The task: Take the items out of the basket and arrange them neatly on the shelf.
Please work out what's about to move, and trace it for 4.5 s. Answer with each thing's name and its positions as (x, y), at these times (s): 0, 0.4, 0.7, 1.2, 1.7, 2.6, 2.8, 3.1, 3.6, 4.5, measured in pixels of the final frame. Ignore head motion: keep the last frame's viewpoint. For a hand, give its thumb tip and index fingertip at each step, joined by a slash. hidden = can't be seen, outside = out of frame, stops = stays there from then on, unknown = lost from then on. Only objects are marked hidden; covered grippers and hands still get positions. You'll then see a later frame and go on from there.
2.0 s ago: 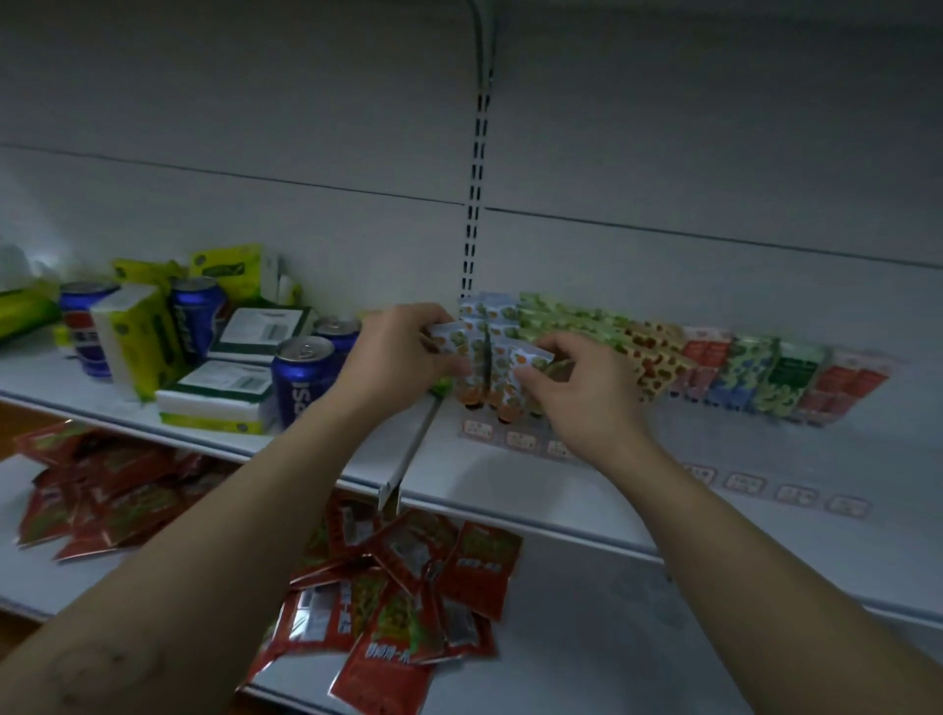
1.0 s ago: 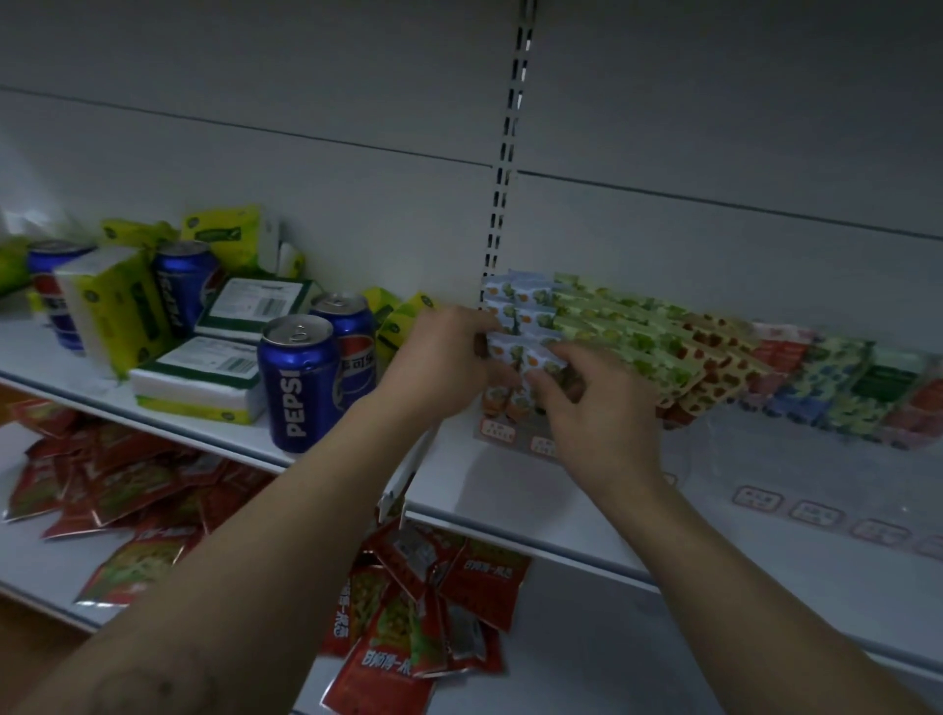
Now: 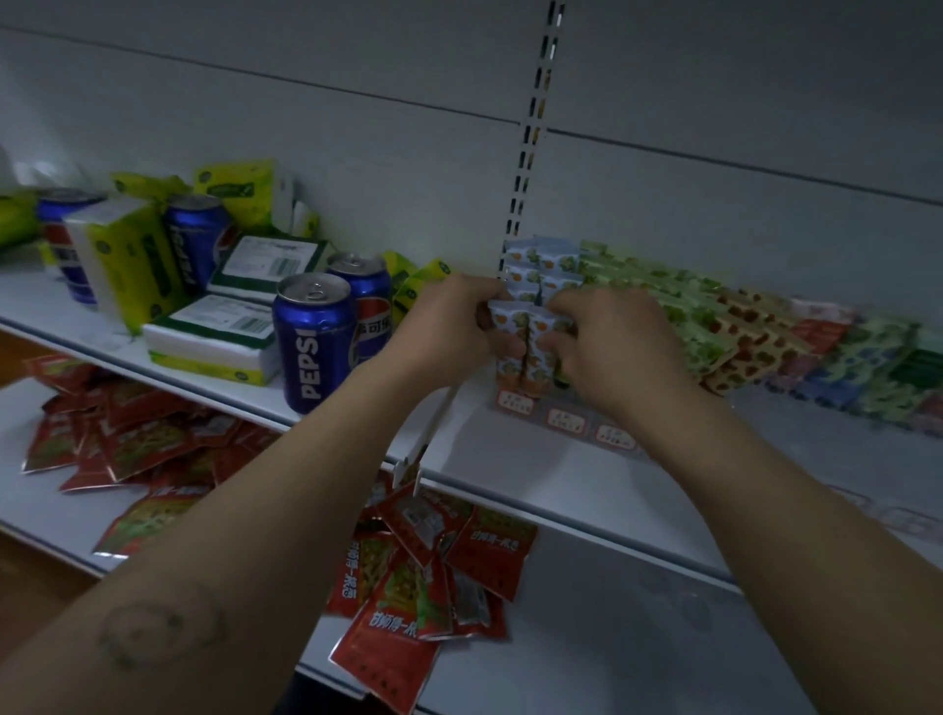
yellow-green hand cream tube: hidden hidden hidden outside outside outside outside outside outside (574, 494)
yellow-green hand cream tube: hidden hidden hidden outside outside outside outside outside outside (612, 540)
left hand: (520, 347)/(517, 321) (506, 380)/(522, 283) (519, 507)/(532, 403) outside outside outside outside outside outside (601, 528)/(588, 506)
right hand: (544, 323)/(548, 313) (565, 371)/(596, 285) (573, 510)/(616, 409) outside/(567, 709) outside outside outside outside outside (609, 554)/(602, 538)

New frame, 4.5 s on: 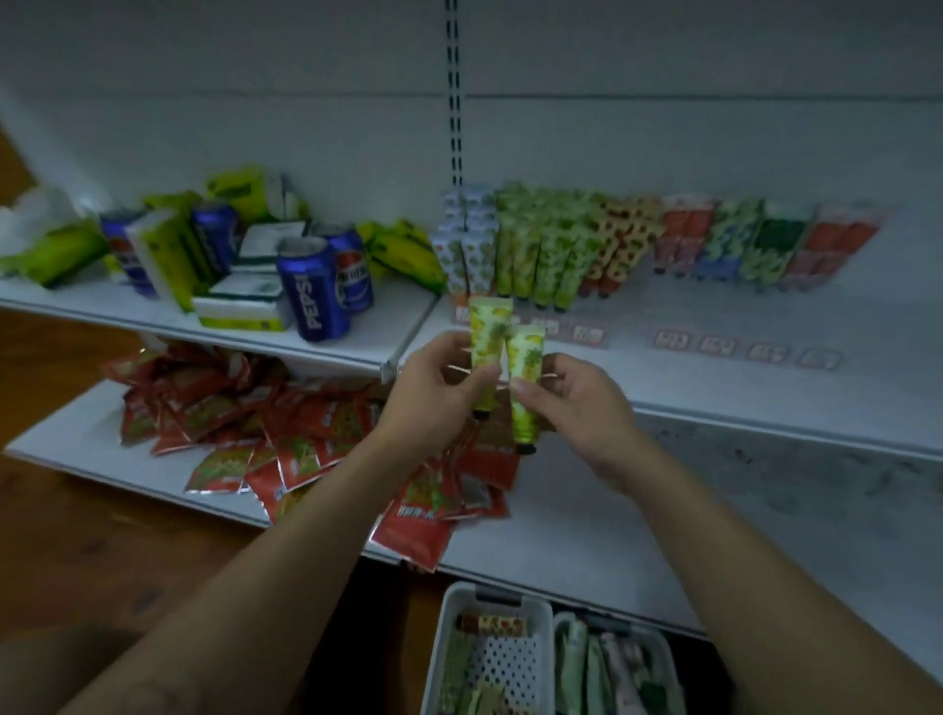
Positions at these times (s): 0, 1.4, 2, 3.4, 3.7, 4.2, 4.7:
yellow-green hand cream tube: (488, 351) (503, 270) (497, 272) stops
yellow-green hand cream tube: (525, 383) (528, 274) stops
left hand: (499, 362)/(494, 354) (509, 268)/(501, 238) (501, 261)/(493, 235) (501, 267)/(495, 234) (466, 271)/(471, 226) (496, 396)/(486, 330) (481, 645)/(472, 581)
right hand: (509, 381)/(507, 373) (533, 254)/(543, 266) (514, 246)/(528, 255) (515, 251)/(522, 252) (518, 264)/(531, 212) (526, 409)/(547, 313) (521, 630)/(519, 544)

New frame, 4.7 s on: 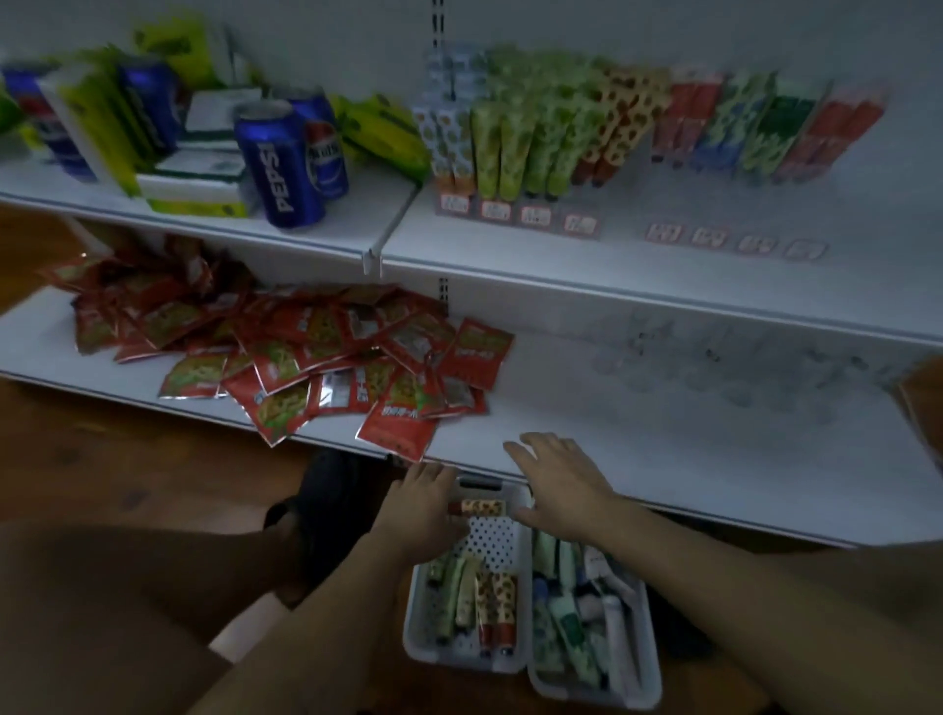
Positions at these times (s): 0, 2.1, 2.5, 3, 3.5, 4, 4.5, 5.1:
green patterned hand cream tube: (438, 568) (432, 580) (471, 429) (553, 179) (563, 121) (551, 140) stops
green patterned hand cream tube: (449, 597) (469, 490) (530, 419) (620, 180) (606, 125) (582, 136) (571, 145) (574, 147)
left hand: (469, 518)/(459, 466) (457, 545)/(452, 539) (486, 433)/(479, 430) (567, 201)/(540, 172) (563, 134)/(551, 97) (557, 143)/(548, 116) (540, 154)/(536, 124) (564, 139)/(549, 112)
right hand: (506, 502)/(505, 432) (475, 464)/(468, 483) (528, 420)/(511, 421) (597, 190)/(598, 168) (593, 132)/(603, 99) (574, 140)/(576, 138) (576, 145)/(574, 142) (568, 147)/(571, 146)

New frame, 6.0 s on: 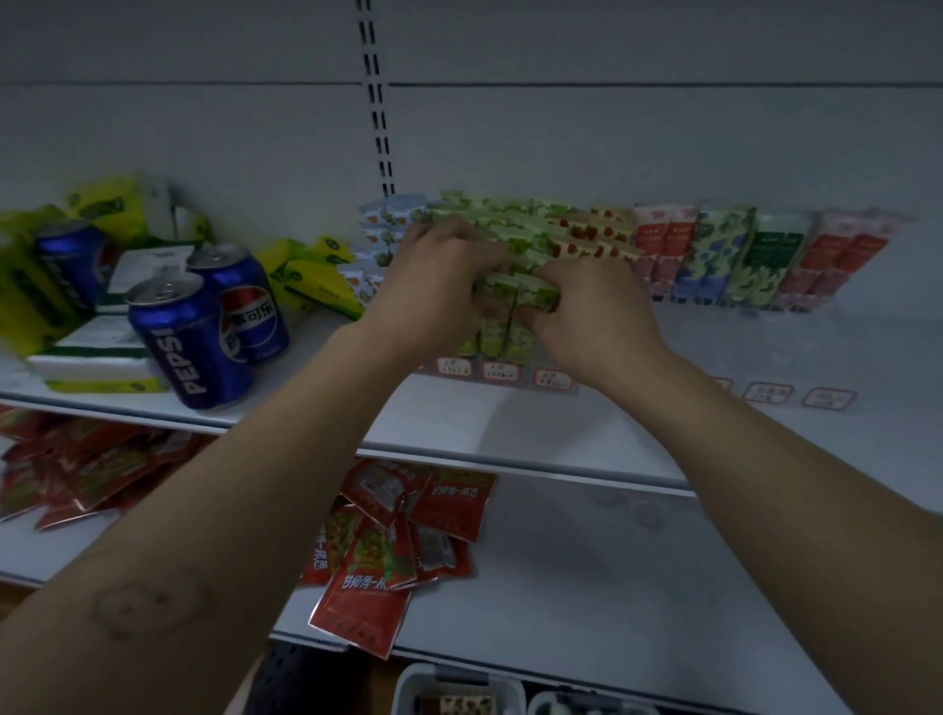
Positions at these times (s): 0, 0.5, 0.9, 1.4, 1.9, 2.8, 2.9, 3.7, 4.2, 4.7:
left hand: (498, 306)/(495, 269) (485, 318)/(475, 294) (522, 301)/(493, 281) (524, 297)/(494, 284) (516, 294)/(492, 280) (472, 558)/(482, 477) (453, 633)/(465, 555) outside outside outside
right hand: (519, 302)/(536, 304) (518, 307)/(531, 308) (523, 303)/(543, 309) (523, 303)/(534, 296) (522, 305)/(531, 295) (512, 569)/(518, 445) (508, 627)/(512, 501) outside outside outside

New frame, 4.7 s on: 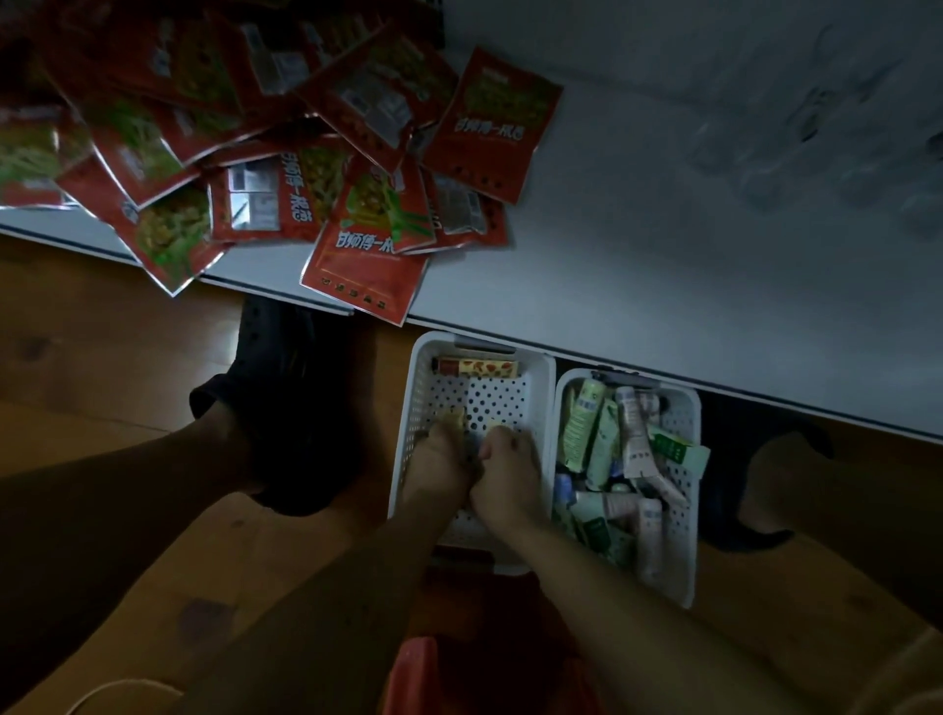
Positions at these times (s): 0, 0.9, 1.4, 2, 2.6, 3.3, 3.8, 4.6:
cream tube with brown spots: (454, 427) (498, 416) hidden hidden hidden hidden hidden hidden
cream tube with brown spots: (532, 461) (611, 415) hidden hidden hidden hidden hidden hidden
left hand: (463, 448)/(451, 435) (507, 327)/(493, 319) unknown
right hand: (490, 477)/(484, 454) (563, 319)/(542, 326) unknown

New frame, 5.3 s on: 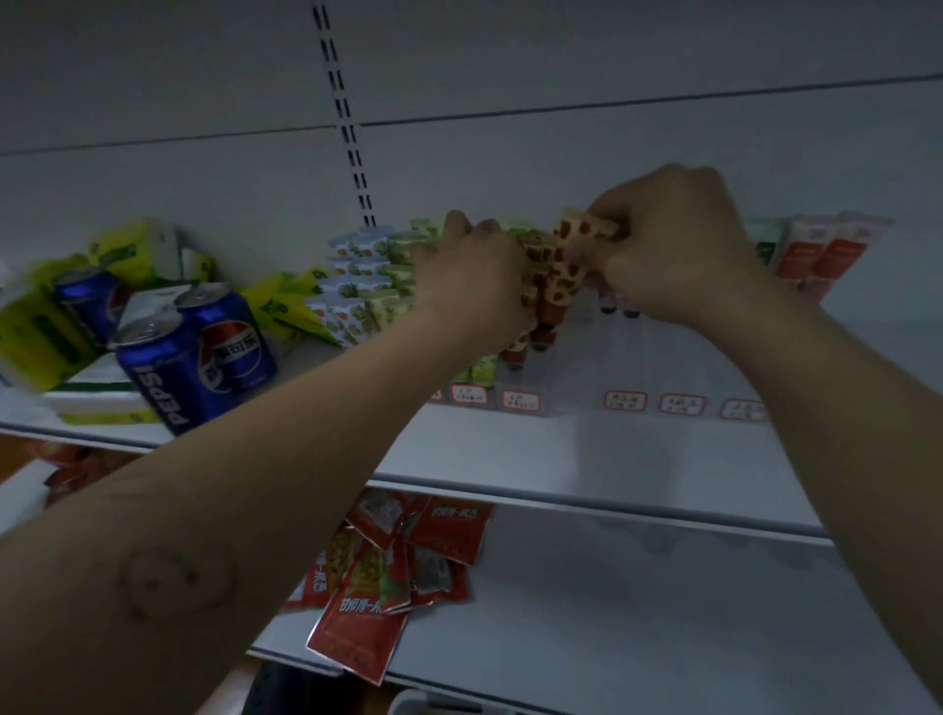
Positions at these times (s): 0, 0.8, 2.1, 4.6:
cream tube with brown spots: (520, 327) (518, 325) (503, 342) hidden
cream tube with brown spots: (567, 273) (547, 315) (535, 345) hidden
left hand: (533, 307)/(508, 287) (520, 304)/(519, 268) (444, 689)/(447, 616) outside
right hand: (562, 240)/(600, 257) (532, 289)/(538, 275) outside/(479, 595) outside

